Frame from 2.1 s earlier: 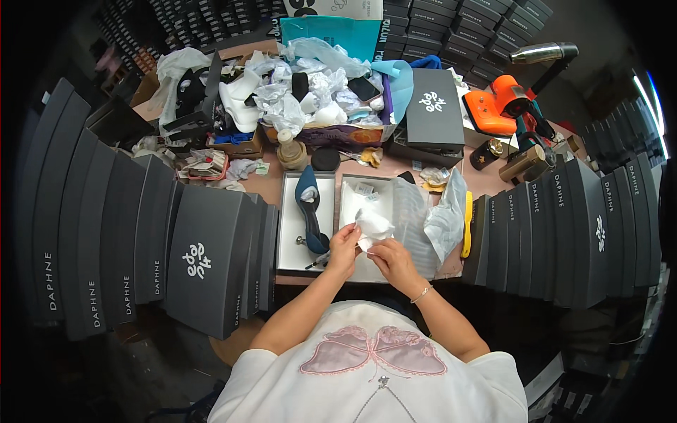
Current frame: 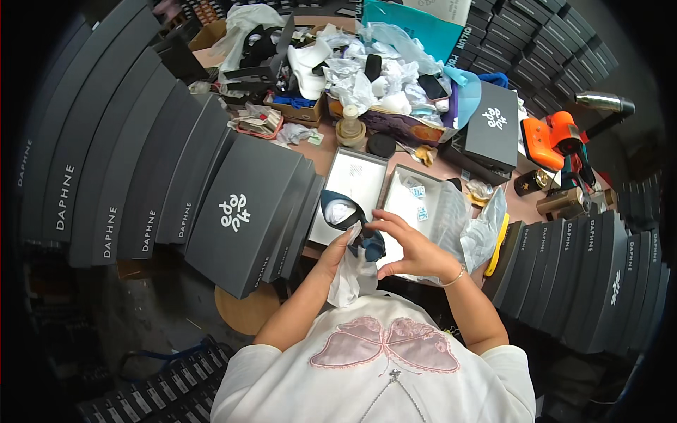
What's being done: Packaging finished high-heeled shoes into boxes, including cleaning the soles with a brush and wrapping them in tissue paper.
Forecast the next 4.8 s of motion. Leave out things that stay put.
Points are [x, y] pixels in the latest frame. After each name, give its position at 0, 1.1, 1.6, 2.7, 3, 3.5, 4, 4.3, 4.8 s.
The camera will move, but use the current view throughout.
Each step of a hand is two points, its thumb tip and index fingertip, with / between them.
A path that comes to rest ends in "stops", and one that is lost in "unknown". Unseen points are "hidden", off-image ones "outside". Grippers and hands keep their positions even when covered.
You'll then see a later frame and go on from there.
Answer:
teal high-heeled shoe: [351, 222] [423, 242] [467, 253] [492, 265] [477, 270] [500, 257] [516, 248] [523, 220] [523, 220]
white shoe dust bag: [349, 275] [406, 199] [450, 215] [484, 225] [443, 210] [488, 214] [522, 218] [519, 213] [519, 213]
translucent box liner sheet: [446, 225] [446, 225] [446, 225] [446, 225] [446, 225] [446, 225] [446, 225] [429, 228] [393, 224]
small white paper tags: hidden hidden hidden [409, 219] [409, 219] [409, 219] [409, 219] [409, 219] [421, 203]
left hand: [355, 226]/[370, 228] [385, 205]/[388, 194] [433, 259]/[462, 251] [456, 236]/[449, 198] [420, 173]/[416, 162] [468, 276]/[483, 272] [413, 218]/[409, 207] [379, 223]/[377, 218] [354, 210]/[354, 210]
right hand: [376, 280]/[369, 231] [466, 249]/[440, 243] [475, 253]/[464, 241] [471, 284]/[469, 272] [457, 281]/[459, 261] [451, 257]/[457, 248] [506, 252]/[514, 239] [418, 243]/[416, 222] [416, 218]/[423, 204]

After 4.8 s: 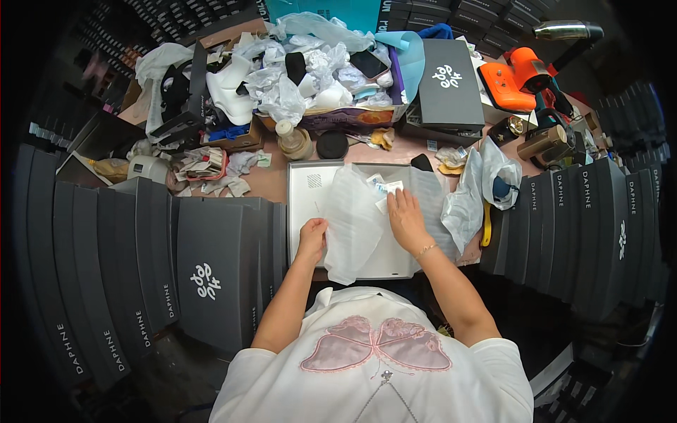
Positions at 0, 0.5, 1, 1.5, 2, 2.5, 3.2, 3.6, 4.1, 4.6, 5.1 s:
teal high-heeled shoe: [501, 187] [501, 187] [501, 187] [501, 187] [501, 187] [501, 187] [499, 183] [506, 182] [399, 266] [397, 256] [394, 249]
white shoe dust bag: [499, 171] [499, 171] [499, 171] [499, 171] [499, 171] [499, 171] [492, 173] [500, 172] [398, 251] [368, 235] [377, 241]
shoe wrapped in white bag: [463, 206] [463, 206] [476, 195] [460, 186] [428, 204] [359, 214] [375, 195] stops
translucent box liner sheet: [370, 220] [381, 217] [343, 217] [343, 217] [343, 217] [392, 216] [405, 219] [434, 216] stops
left hand: [325, 220]/[326, 220] [324, 221]/[318, 195] [417, 213]/[416, 204] [456, 212]/[456, 205] [388, 273]/[385, 247] [334, 266]/[335, 260] [378, 236]/[376, 219] [438, 191]/[432, 183] [394, 230]/[400, 217] [330, 236]/[352, 241] [330, 240]/[336, 207]
right hand: [389, 211]/[393, 194] [335, 258]/[329, 230] [483, 202]/[482, 198] [480, 237]/[473, 225] [429, 219]/[425, 203] [357, 248]/[365, 233] [506, 163]/[506, 156] [512, 161]/[515, 157] [427, 216]/[425, 210] [369, 267]/[356, 257] [413, 265]/[403, 234]

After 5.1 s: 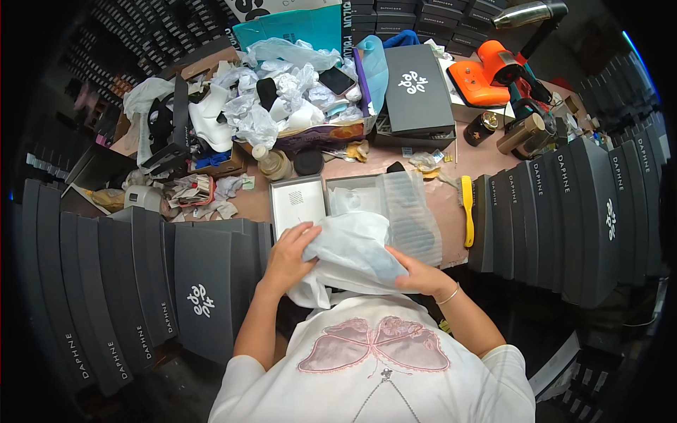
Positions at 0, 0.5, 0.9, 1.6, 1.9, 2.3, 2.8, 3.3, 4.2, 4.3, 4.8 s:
white shoe dust bag: [352, 252] [355, 221] [353, 220] [357, 216] [357, 216] hidden hidden hidden hidden hidden hidden
gray shoebox base with white interior: [355, 217] [355, 217] [355, 217] [355, 217] [355, 217] [363, 236] [367, 238] [453, 247] [461, 251] [463, 249] [528, 231]
gray shoebox lid with white logo: [297, 215] [297, 215] [297, 215] [300, 231] [301, 220] [368, 226] [361, 239] [454, 248] [464, 250] [467, 251] [556, 222]
translucent box liner sheet: [407, 217] [407, 222] [399, 221] [360, 225] [359, 225] hidden hidden hidden hidden hidden hidden
two stacked gray shoeboxes: [587, 219] [587, 219] [587, 219] [587, 219] [587, 219] [587, 219] [587, 219] [587, 219] [571, 235] [572, 239] [641, 232]
left hand: [310, 254]/[311, 223] [372, 227]/[357, 217] [374, 233]/[354, 217] [329, 259]/[319, 250] [320, 265]/[316, 262] [327, 247]/[323, 241] [327, 259]/[341, 255] [414, 283]/[430, 268] [427, 288]/[437, 271] [430, 290]/[439, 272] [532, 235]/[522, 215]
right hand: [389, 271]/[380, 242] [389, 287]/[384, 280] [398, 241]/[397, 231] [360, 257]/[359, 223] [354, 262]/[354, 230] [385, 225]/[388, 224] [392, 256]/[393, 237] [565, 264]/[575, 254] [552, 282]/[556, 271] [549, 288]/[555, 278] [614, 290]/[620, 280]

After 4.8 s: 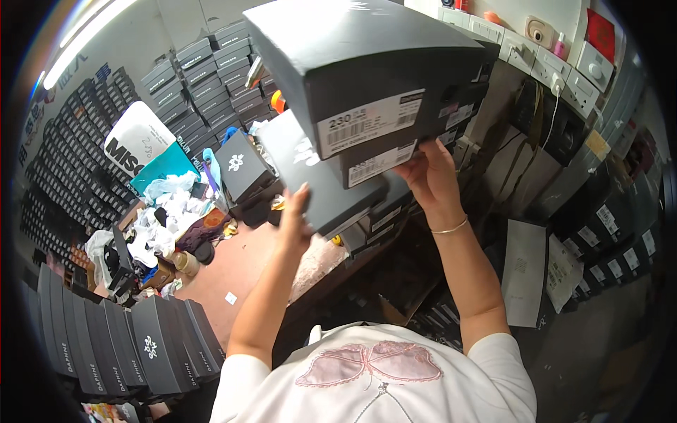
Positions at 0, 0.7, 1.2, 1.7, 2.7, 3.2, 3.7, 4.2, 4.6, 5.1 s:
two stacked gray shoeboxes: [365, 79] [341, 97] stops
gray shoebox base with white interior: hidden [168, 340] [180, 333] [242, 270] [246, 261] stops
gray shoebox lid with white logo: [150, 346] [150, 346] [173, 330] [237, 264] [200, 291] stops
black pointed high-heeled shoe: hidden hidden hidden hidden [249, 274] [259, 280] [212, 275] [177, 294] [179, 286] [191, 280]
crumpled white tissue paper: hidden hidden hidden hidden [232, 249] [196, 293] [194, 306] stops
white shoe dust bag: hidden hidden hidden hidden [189, 234] [189, 234] [189, 234] [208, 251] [171, 261] [166, 276]
left hand: [302, 188]/[305, 184] [246, 270]/[226, 248] [175, 354]/[163, 349] [237, 287]/[247, 291] [237, 266]/[230, 261] [222, 288]/[218, 281] [219, 274]/[231, 273] [185, 297]/[201, 296] [194, 296]/[210, 296] [193, 292]/[217, 283]
right hand: [417, 140]/[413, 127] [365, 253]/[363, 253] [195, 340]/[201, 316] [267, 258]/[272, 262] [253, 249]/[250, 242] [276, 293]/[281, 285] [222, 280]/[221, 269] [239, 251]/[234, 246] [214, 263]/[213, 260] [229, 271]/[227, 266]

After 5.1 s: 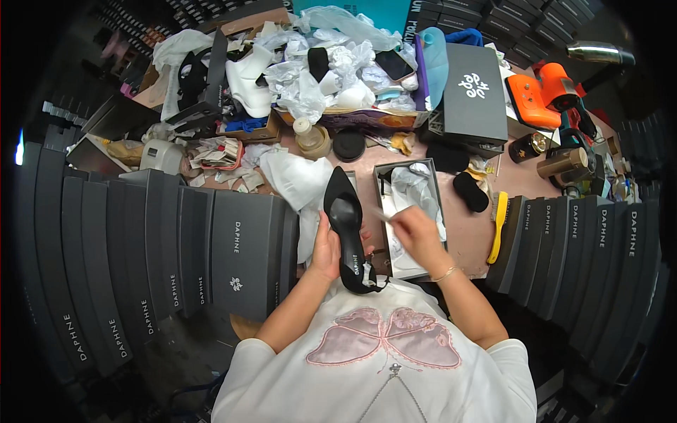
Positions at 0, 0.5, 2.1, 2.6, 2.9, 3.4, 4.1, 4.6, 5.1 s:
black pointed high-heeled shoe: [348, 228] [353, 247] [359, 256] [358, 202] stops
black pointed high-heeled shoe: hidden hidden hidden [386, 181] [386, 178] [377, 192] [463, 238] [414, 209] [354, 229]
white shoe dust bag: [415, 194] [415, 194] [415, 194] [411, 198] [412, 205] [377, 222] [389, 240] [319, 213] [319, 213]
white toe insert: [381, 216] [341, 224] hidden hidden hidden hidden hidden hidden hidden
crumpled paper wad: hidden [398, 247] [362, 228] [357, 190] [357, 190] hidden hidden hidden hidden
left hand: [318, 211]/[357, 216] [335, 229]/[360, 241] [363, 226]/[382, 238] [324, 208]/[312, 198] [370, 219]/[372, 212] [359, 236]/[359, 219] [321, 227]/[324, 218] [341, 252]/[339, 246] [343, 227]/[366, 230]
right hand: [394, 228]/[397, 221] [411, 246]/[412, 243] [376, 236]/[378, 226] [414, 213]/[423, 187] [417, 199]/[421, 177] [413, 252]/[418, 229] [469, 242]/[468, 223] [428, 239]/[446, 214] [403, 228]/[405, 211]

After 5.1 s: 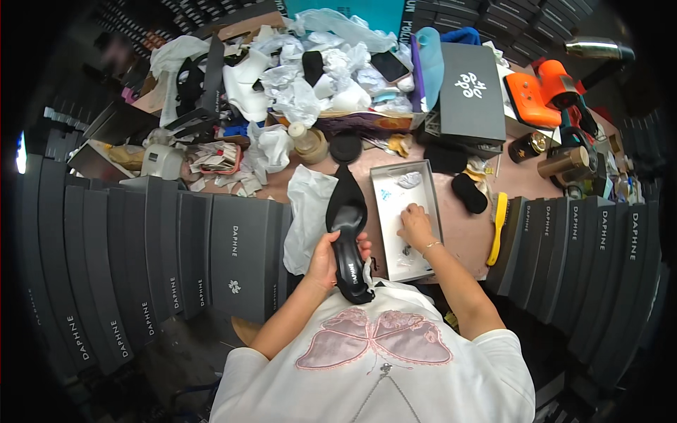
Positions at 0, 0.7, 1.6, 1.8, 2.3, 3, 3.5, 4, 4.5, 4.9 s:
black pointed high-heeled shoe: [348, 233] [362, 243] [366, 239] [376, 242] [369, 242] [379, 240] [418, 258] [410, 238] [369, 241] [347, 220]
white toe insert: [407, 222] [360, 223] [366, 222] [376, 228] [365, 220] hidden hidden hidden hidden hidden
crumpled paper wad: [409, 180] [409, 180] [409, 180] [409, 180] [409, 180] [379, 214] [423, 233] [425, 217] hidden hidden
yellow brush: [498, 228] [498, 228] [498, 228] [498, 228] [498, 228] [498, 228] [498, 228] [503, 224] [413, 214] [395, 171]
left hand: [337, 231]/[361, 234] [348, 231]/[368, 237] [367, 232]/[375, 231] [358, 225]/[382, 238] [355, 229]/[374, 240] [363, 223]/[387, 239] [413, 247]/[420, 261] [414, 247]/[409, 231] [372, 246]/[374, 235] [348, 231]/[346, 220]
right hand: [401, 230]/[402, 213] [374, 235]/[376, 214] [381, 251]/[377, 227] [383, 230]/[376, 215] [375, 216]/[363, 183] [386, 229]/[388, 221] [441, 233]/[455, 208] [493, 227]/[505, 211] [443, 235]/[437, 211] [433, 194]/[427, 170]

